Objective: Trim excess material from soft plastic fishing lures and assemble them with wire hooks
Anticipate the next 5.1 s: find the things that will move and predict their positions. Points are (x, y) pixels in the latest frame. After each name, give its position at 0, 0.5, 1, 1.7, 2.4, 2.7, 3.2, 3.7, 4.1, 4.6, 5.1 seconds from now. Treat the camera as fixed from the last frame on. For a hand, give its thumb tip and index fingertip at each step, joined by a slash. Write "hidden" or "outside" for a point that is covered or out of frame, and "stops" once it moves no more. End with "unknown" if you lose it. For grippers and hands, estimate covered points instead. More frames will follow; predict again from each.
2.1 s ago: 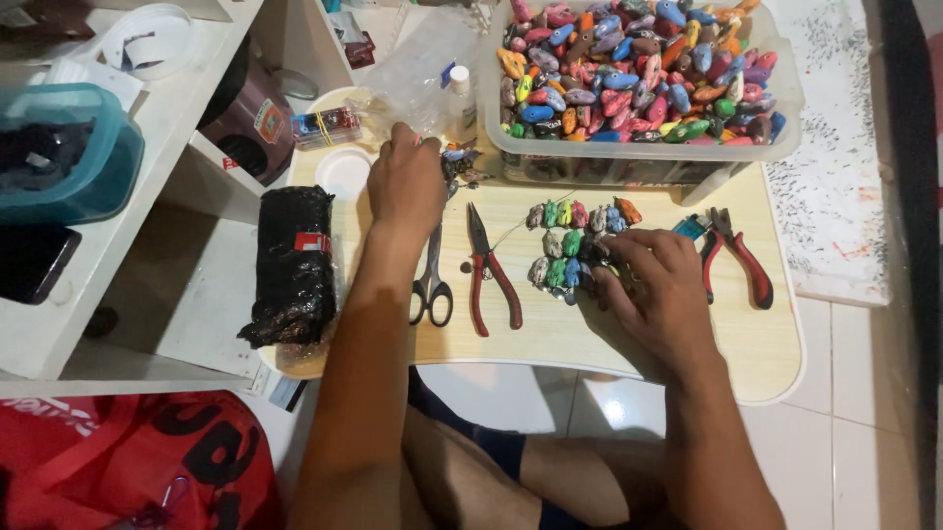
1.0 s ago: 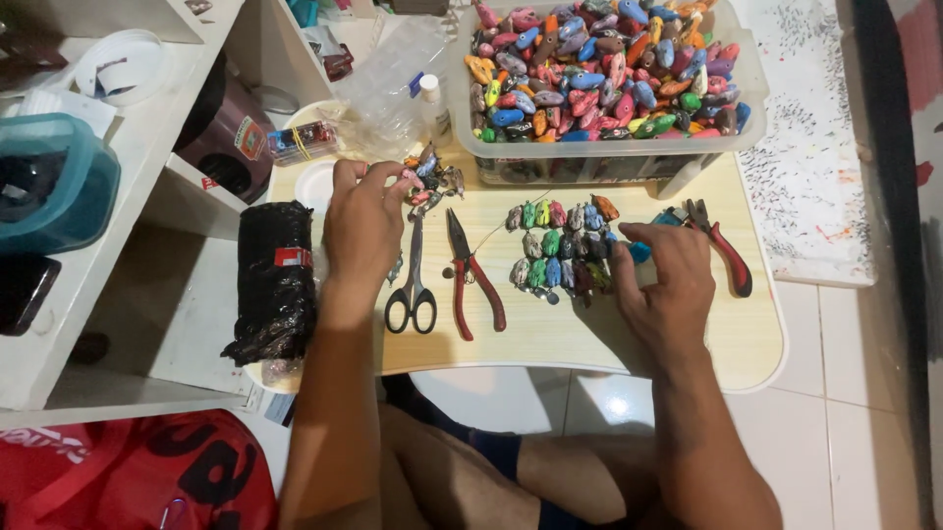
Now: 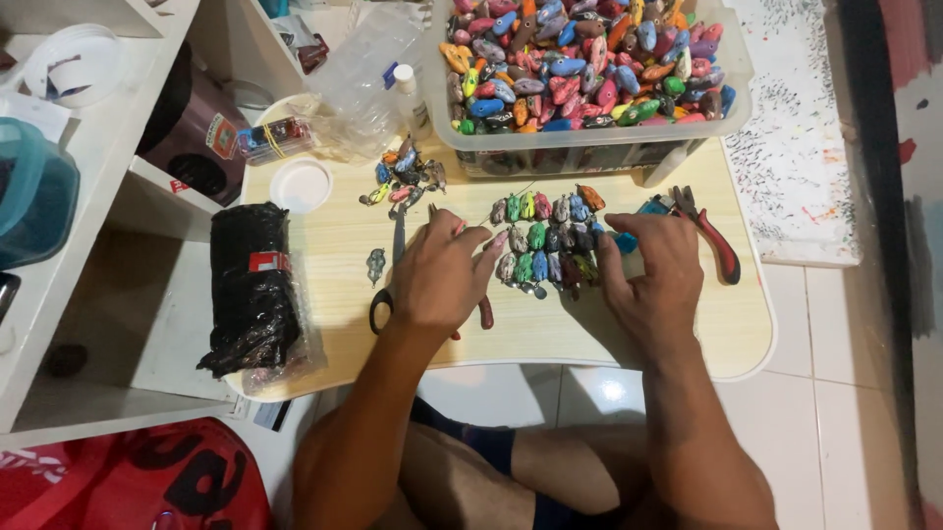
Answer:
pink soft frog lure: (500, 238) (500, 237) (501, 233) (473, 263) (486, 267) (492, 272) (546, 306) (555, 308) (550, 314) (545, 317) (508, 272)
left hand: (494, 253)/(485, 243) (502, 251)/(487, 247) (506, 242)/(487, 244) (486, 285)/(476, 240) (490, 290)/(490, 242) (497, 297)/(497, 249) (532, 328)/(544, 297) (545, 320)/(554, 304) (538, 323)/(553, 310) (525, 338)/(533, 317) (498, 293)/(497, 271)
right hand: (606, 234)/(607, 214) (605, 232)/(604, 213) (604, 234)/(602, 215) (644, 242)/(633, 223) (610, 263)/(600, 234) (610, 264)/(600, 237) (542, 317)/(549, 298) (546, 317)/(555, 300) (546, 318)/(553, 311) (548, 320)/(554, 318) (622, 263)/(627, 251)

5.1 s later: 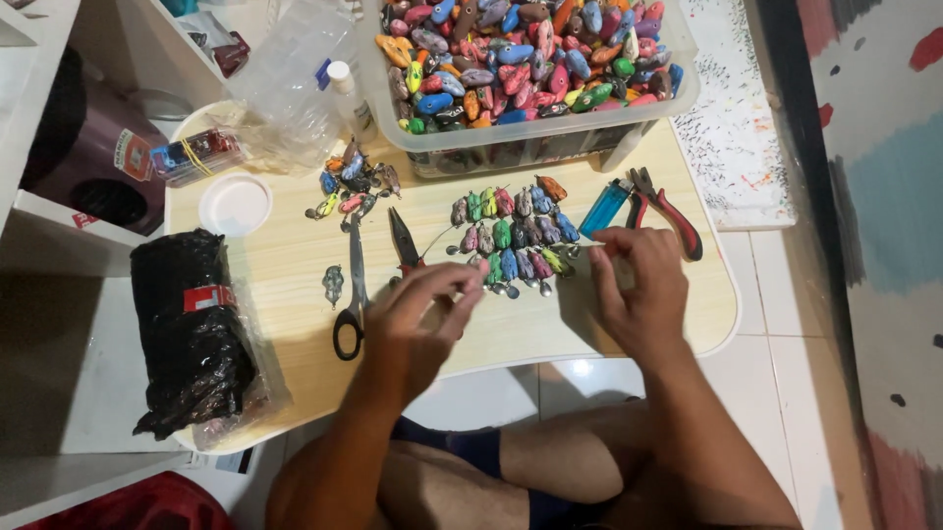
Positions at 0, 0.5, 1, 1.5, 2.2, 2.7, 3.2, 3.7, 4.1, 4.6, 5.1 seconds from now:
pink soft frog lure: (480, 271) (466, 269) (463, 270) (449, 268) (444, 270) (449, 266) (454, 264) (455, 265) (455, 265) (455, 259) (459, 251)
orange soft frog lure: (550, 187) (550, 187) (550, 187) (546, 191) (551, 186) (587, 250) (570, 258) (566, 258) (567, 257) (568, 251) (564, 243)
left hand: (473, 294)/(469, 271) (471, 284)/(459, 262) (472, 287)/(458, 265) (458, 279)/(456, 266) (458, 283)/(448, 264) (461, 282)/(456, 264) (466, 279)/(456, 261) (466, 279)/(457, 262) (469, 281)/(457, 262) (454, 274)/(454, 263) (463, 278)/(457, 256)
right hand: (593, 249)/(596, 237) (558, 275)/(560, 245) (579, 257)/(581, 234) (561, 208)/(550, 175) (559, 203)/(553, 171) (596, 268)/(621, 219) (580, 276)/(594, 234) (579, 277)/(592, 232) (593, 274)/(594, 231) (585, 278)/(591, 230) (578, 274)/(589, 228)

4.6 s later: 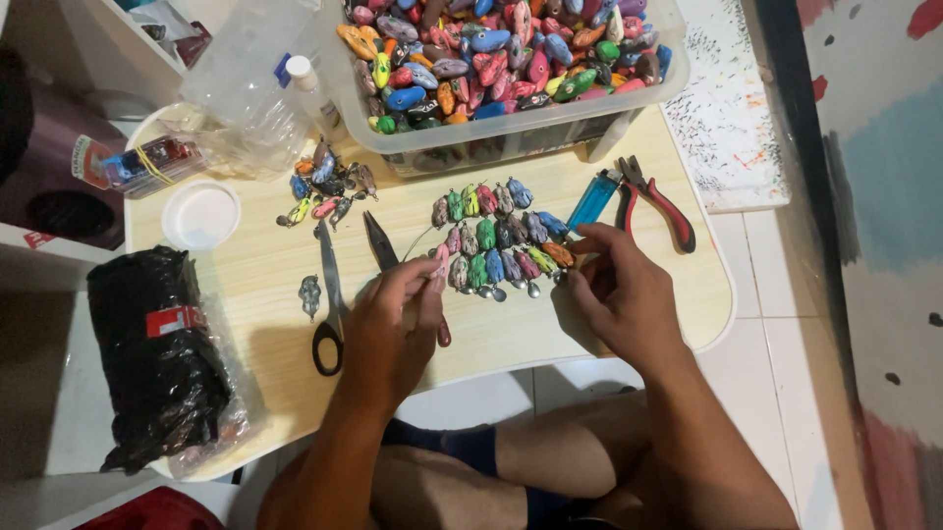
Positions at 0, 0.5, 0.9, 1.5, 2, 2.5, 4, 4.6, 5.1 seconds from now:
pink soft frog lure: (439, 266) (443, 258) (441, 260) (435, 276) (427, 276) (429, 280) (260, 280) (258, 261) (293, 276)
orange soft frog lure: (558, 255) (555, 249) (567, 250) (547, 191) (526, 200) (519, 205) stops
black-handled scissors: (333, 303) (333, 303) (333, 303) (333, 303) (333, 303) (333, 303) (350, 295) (355, 284) (373, 287)
left hand: (439, 284)/(439, 271) (448, 287)/(440, 265) (452, 285)/(444, 260) (450, 294)/(442, 272) (437, 298)/(437, 275) (431, 300)/(426, 256) (282, 278)/(246, 288) (263, 284)/(255, 247) (273, 280)/(274, 243)
right hand: (577, 280)/(582, 230) (569, 276)/(580, 227) (579, 272)/(587, 224) (558, 212)/(565, 167) (551, 215)/(557, 170) (534, 279)/(546, 254) (346, 337)/(377, 314) (370, 316)/(392, 298) (368, 317)/(391, 308)

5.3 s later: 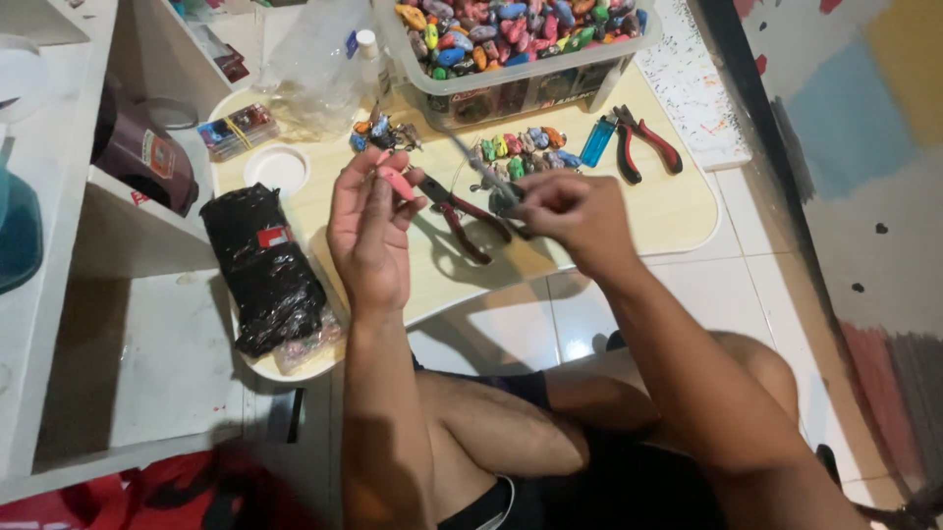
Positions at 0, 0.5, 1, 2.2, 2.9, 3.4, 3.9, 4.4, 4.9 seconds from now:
pink soft frog lure: (396, 183) (467, 179) (459, 175) (450, 168) (446, 168) (445, 169) (445, 168) (447, 168) (430, 170)
black-handled scissors: (494, 178) (562, 195) (527, 225) (508, 235) (505, 234) (507, 234) (508, 233) (525, 251) (513, 224)
left hand: (379, 185)/(370, 150) (450, 180)/(453, 148) (448, 176)/(449, 147) (440, 177)/(442, 148) (439, 176)/(438, 148) (441, 179)/(437, 151) (440, 178)/(437, 150) (444, 183)/(441, 160) (423, 175)/(415, 152)
right hand: (517, 216)/(523, 218) (558, 239)/(551, 249) (563, 267)/(559, 287) (537, 277)/(547, 289) (529, 277)/(546, 289) (532, 276)/(549, 288) (536, 276)/(553, 289) (540, 279)/(553, 287) (542, 276)/(561, 275)

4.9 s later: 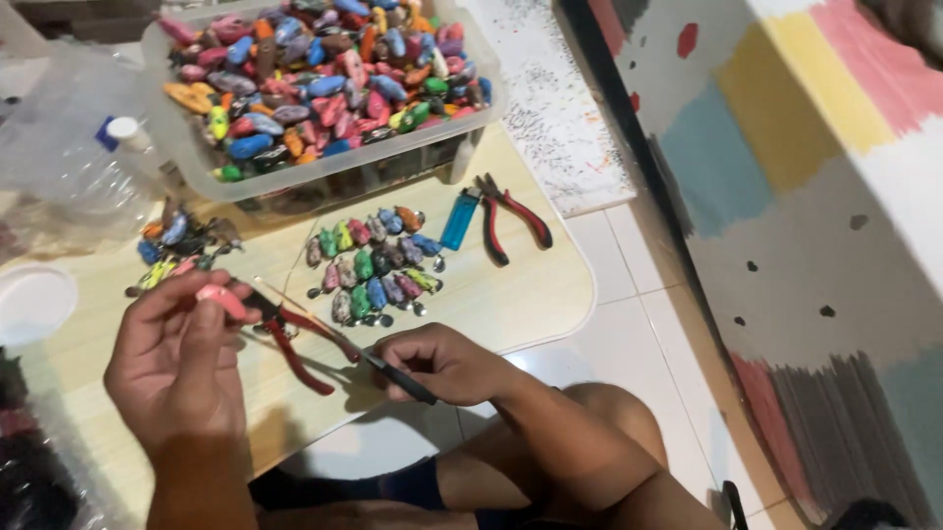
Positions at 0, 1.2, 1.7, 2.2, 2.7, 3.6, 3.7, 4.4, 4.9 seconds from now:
pink soft frog lure: (222, 300) (234, 299) (256, 311) (286, 315) (304, 318) hidden hidden (303, 328) (307, 328)
black-handled scissors: (346, 343) (368, 342) (381, 317) (367, 328) (367, 328) (375, 324) (375, 325) (384, 324) (368, 329)
left hand: (210, 310)/(198, 281) (212, 314)/(214, 261) (240, 314)/(251, 284) (280, 321)/(280, 298) (296, 319)/(293, 304) (310, 349)/(324, 323) (313, 346)/(325, 323) (288, 342)/(306, 310) (299, 334)/(300, 313)
right hand: (389, 398)/(414, 390) (407, 388)/(418, 391) (391, 377)/(423, 350) (379, 371)/(415, 329) (380, 368)/(415, 330) (390, 370)/(419, 321) (389, 372)/(418, 322) stops

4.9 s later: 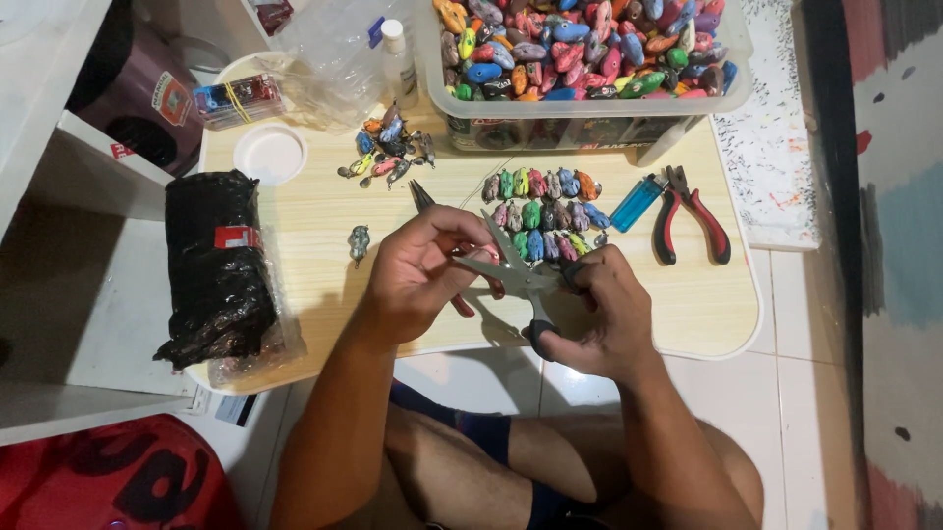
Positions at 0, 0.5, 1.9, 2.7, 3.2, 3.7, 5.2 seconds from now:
pink soft frog lure: (488, 255) (491, 256) hidden hidden hidden (491, 234) (292, 204)
black-handled scissors: (525, 277) (524, 278) (521, 273) (523, 275) (537, 271) (549, 265) (417, 296)
left hand: (482, 257)/(484, 238) (488, 263)/(486, 240) (488, 262)/(484, 241) (487, 264)/(485, 244) (484, 247)/(486, 227) (494, 239)/(492, 221) (302, 211)/(285, 194)
right hand: (531, 328)/(573, 295) (528, 325)/(571, 291) (528, 314)/(568, 291) (529, 317)/(566, 300) (538, 312)/(575, 302) (549, 315)/(582, 298) (435, 337)/(470, 318)

